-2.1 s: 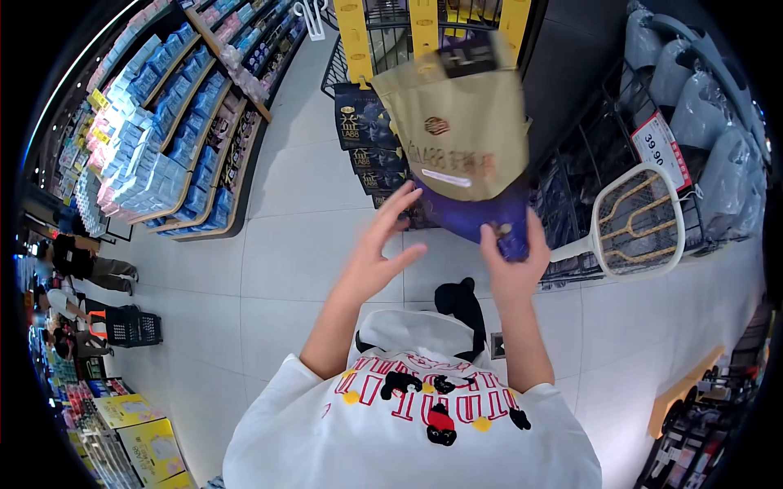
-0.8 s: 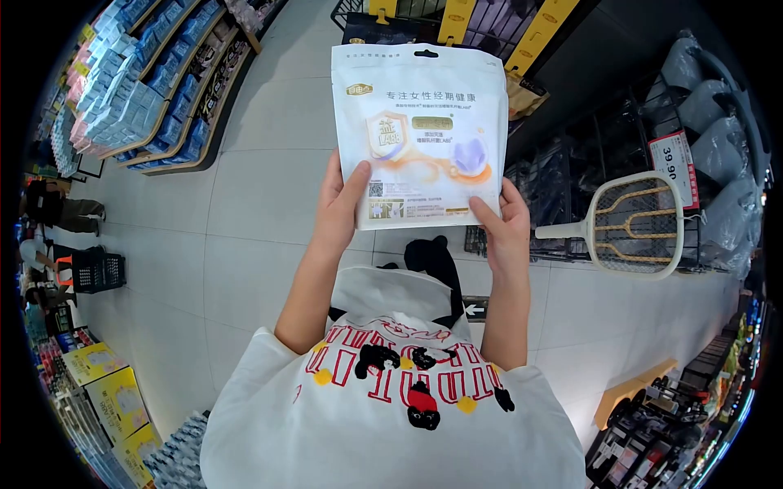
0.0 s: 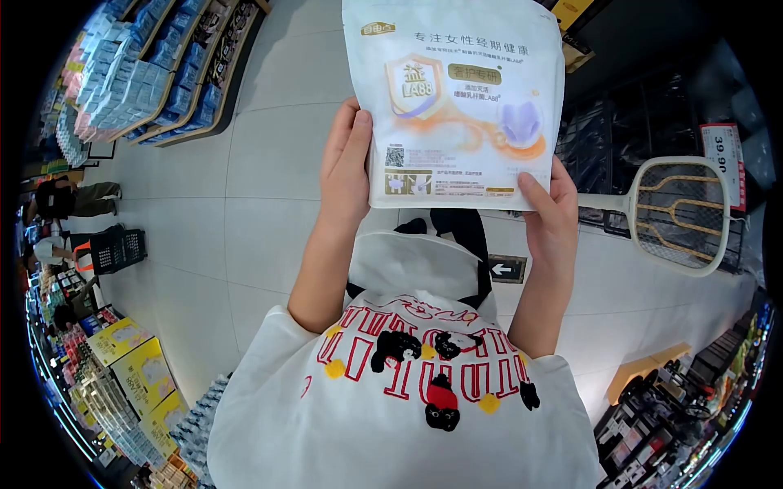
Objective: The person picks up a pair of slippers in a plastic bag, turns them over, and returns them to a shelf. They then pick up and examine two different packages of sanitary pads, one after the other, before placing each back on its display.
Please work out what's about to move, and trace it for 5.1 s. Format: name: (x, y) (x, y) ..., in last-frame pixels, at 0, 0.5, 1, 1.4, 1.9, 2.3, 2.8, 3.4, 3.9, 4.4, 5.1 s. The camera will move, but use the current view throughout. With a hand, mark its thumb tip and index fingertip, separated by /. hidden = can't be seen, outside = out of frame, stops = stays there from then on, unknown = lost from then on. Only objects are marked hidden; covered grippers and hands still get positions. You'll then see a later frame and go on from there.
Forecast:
gold and purple sanitary pants package with white back: (455, 98) (467, 104) (489, 87) (513, 62) (550, 52) (511, 43) (518, 118) (560, 35) (563, 26) (555, 34) (557, 33)
left hand: (359, 109)/(381, 95) (396, 126)/(371, 76) (429, 120)/(438, 66) (458, 80)/(473, 48) (512, 80)/(511, 44) (515, 124)/(501, 94) (493, 152)/(487, 128) (538, 33)/(531, 20) (542, 18)/(530, 6) (533, 25)/(523, 17) (440, 140)/(431, 146)
right hand: (522, 172)/(523, 142) (525, 172)/(528, 143) (550, 152)/(547, 126) (566, 124)/(561, 102) (576, 118)/(581, 99) (501, 166)/(524, 125) (549, 170)/(586, 144) (582, 82)/(593, 73) (585, 68)/(594, 61) (580, 69)/(585, 62) (518, 163)/(516, 166)

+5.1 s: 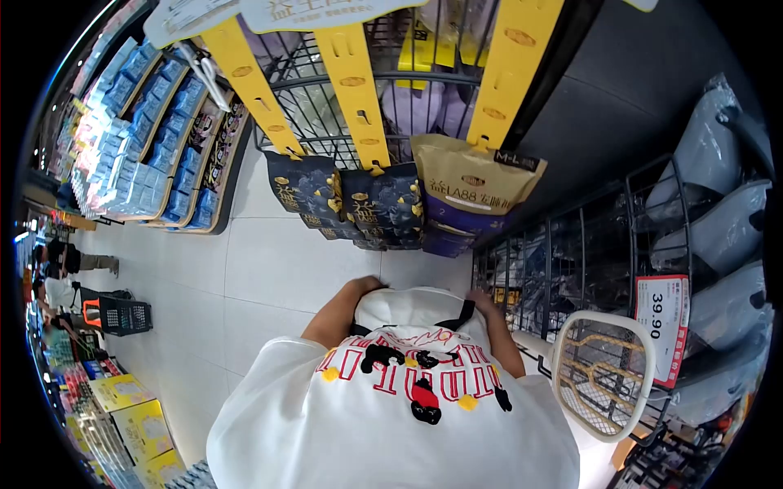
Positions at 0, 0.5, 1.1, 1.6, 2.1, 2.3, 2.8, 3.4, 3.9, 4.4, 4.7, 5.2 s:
dark navy sanitary pants package with gold lettering: (303, 186) (303, 186) (303, 186) (303, 186) (303, 186) (294, 186) (314, 184) (318, 201) (334, 225) (369, 215) (380, 219) (365, 215)
left hand: (388, 284)/(382, 289) (340, 353)/(338, 352) (345, 313)/(343, 313) (347, 328)/(345, 327) (293, 234)/(281, 222) (281, 207)/(253, 188) (271, 191)/(263, 172) (252, 225)/(244, 183) (292, 258)/(262, 220) (323, 262)/(295, 213) (331, 262)/(312, 215) (311, 267)/(278, 225)
right hand: (467, 295)/(467, 297) (459, 303)/(457, 304) (442, 288)/(442, 291) (443, 286)/(442, 288) (366, 241)/(359, 228) (337, 222)/(345, 192) (312, 196)/(337, 177) (337, 196)/(367, 180) (353, 261)/(367, 208) (394, 242)/(412, 206) (405, 262)/(426, 204) (404, 265)/(421, 212)

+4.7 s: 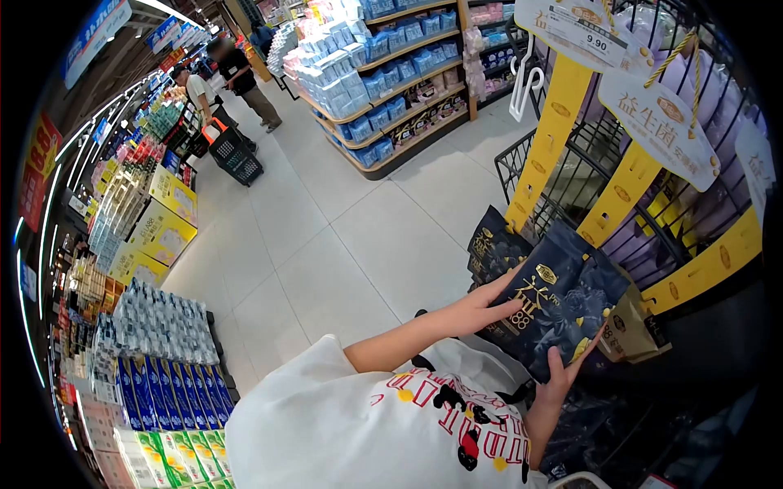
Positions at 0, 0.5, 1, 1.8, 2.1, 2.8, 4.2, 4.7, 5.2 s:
dark navy sanitary pants package with gold lettering: (558, 301) (552, 289) (550, 290) (551, 290) (551, 287) (554, 284) (552, 279) (553, 275) (552, 283)
left hand: (521, 304)/(530, 258) (509, 295)/(509, 244) (512, 292)/(515, 251) (517, 284)/(521, 253) (519, 291)/(520, 251) (527, 322)/(530, 249) (525, 300)/(534, 270) (525, 284)/(527, 234) (519, 290)/(522, 255)
right hand: (555, 345)/(595, 318) (549, 346)/(585, 319) (548, 341)/(588, 316) (558, 338)/(595, 312) (558, 335)/(594, 309) (548, 339)/(597, 310) (573, 336)/(612, 305) (560, 332)/(602, 297) (576, 339)/(597, 311)

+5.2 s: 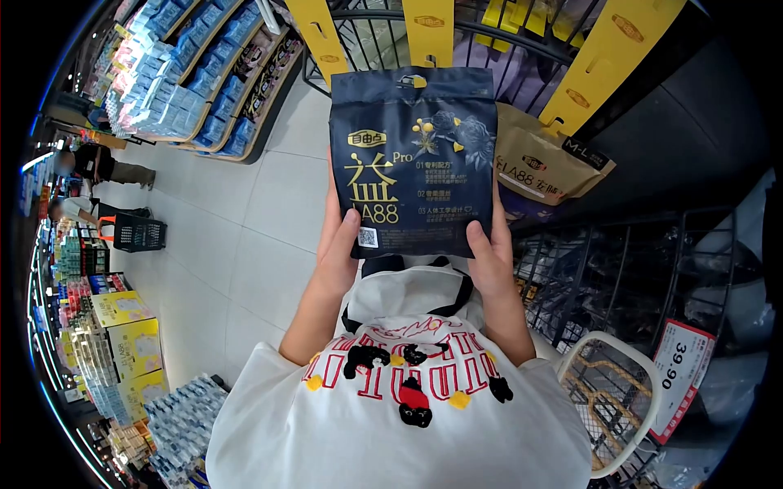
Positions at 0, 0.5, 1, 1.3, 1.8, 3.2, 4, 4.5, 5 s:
dark navy sanitary pants package with gold lettering: (412, 164) (446, 163) (457, 151) (446, 149) (433, 157) (454, 165) (419, 178) (407, 191) (382, 219)
left hand: (351, 205)/(344, 160) (379, 198)/(388, 163) (395, 191)/(391, 142) (397, 196)/(382, 141) (409, 219)/(375, 145) (428, 242)/(387, 146) (390, 256)/(352, 161) (370, 270)/(340, 174) (346, 271)/(304, 202)
right hand: (467, 216)/(482, 167) (495, 226)/(511, 180) (486, 220)/(512, 170) (472, 213)/(498, 165) (466, 211)/(487, 168) (480, 231)/(510, 179) (440, 247)/(482, 190) (421, 264)/(471, 211) (388, 286)/(443, 234)

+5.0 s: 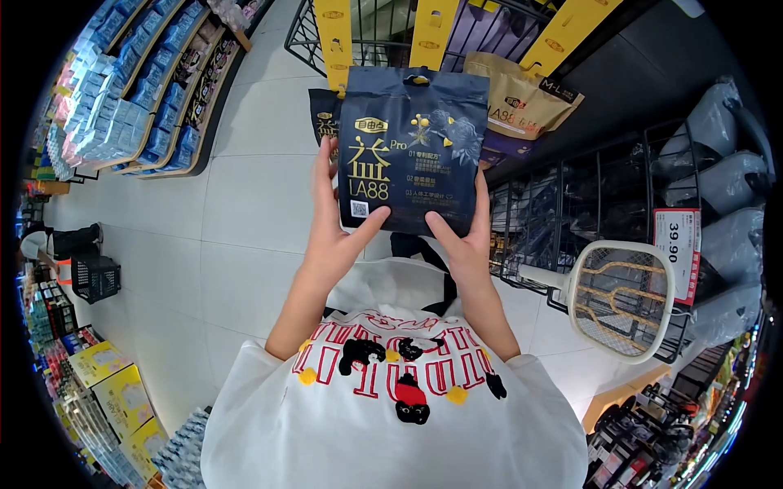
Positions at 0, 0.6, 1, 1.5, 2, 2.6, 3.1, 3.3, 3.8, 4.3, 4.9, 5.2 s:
dark navy sanitary pants package with gold lettering: (411, 150) (330, 200) (348, 221) (346, 184) (341, 85) (347, 96) (347, 96) (347, 96) (347, 96) (347, 96) hidden hidden
left hand: (385, 205)/(330, 140) (343, 247)/(343, 209) (329, 259)/(339, 228) (315, 215)/(307, 184) (306, 102)/(308, 87) (327, 140)/(326, 133) (256, 276)/(259, 279) (269, 275)/(269, 283) (231, 227)/(235, 229) (226, 311)/(232, 315) (195, 285)/(200, 289) (148, 249)/(153, 250)
right hand: (428, 213)/(467, 158) (348, 288)/(332, 254) (383, 248)/(409, 198) (374, 212)/(383, 183) (358, 103)/(369, 90) (371, 144)/(375, 137) (420, 304)/(423, 308) (406, 259)/(405, 267) (276, 207)/(280, 205) (280, 203)/(287, 202) (214, 195)/(222, 192) (187, 189)/(193, 188)

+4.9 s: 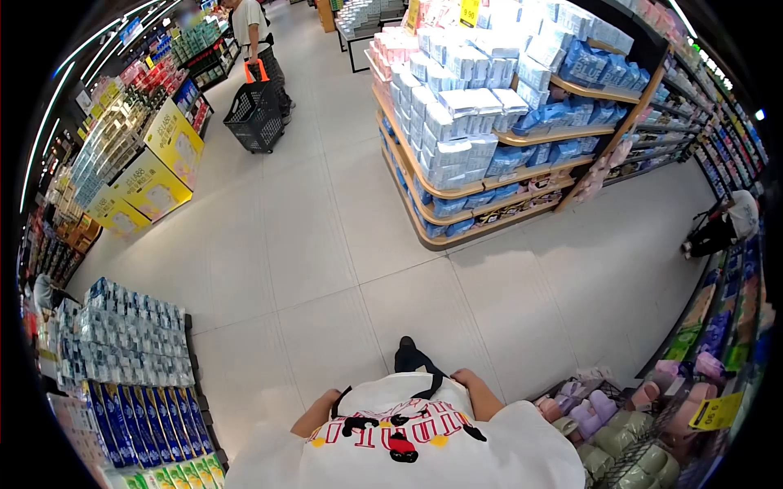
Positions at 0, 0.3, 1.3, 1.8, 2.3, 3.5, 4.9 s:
left hand: (346, 393)/(343, 395) (351, 322)/(352, 323) (324, 277)/(328, 282) (306, 290)/(308, 295) (316, 226)/(317, 233) (309, 177)/(308, 184) (398, 164)/(400, 165)
right hand: (448, 375)/(451, 375) (437, 328)/(439, 329) (411, 280)/(416, 282) (397, 249)/(401, 253) (399, 214)/(400, 220) (344, 219)/(348, 226) (408, 196)/(423, 201)

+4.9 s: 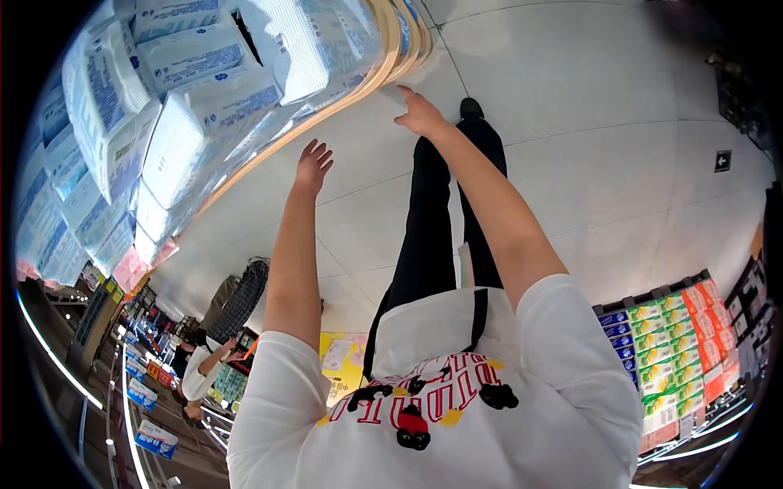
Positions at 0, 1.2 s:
left hand: (321, 145)/(316, 137) (329, 224)/(305, 200)
right hand: (395, 115)/(397, 83) (362, 220)/(363, 197)

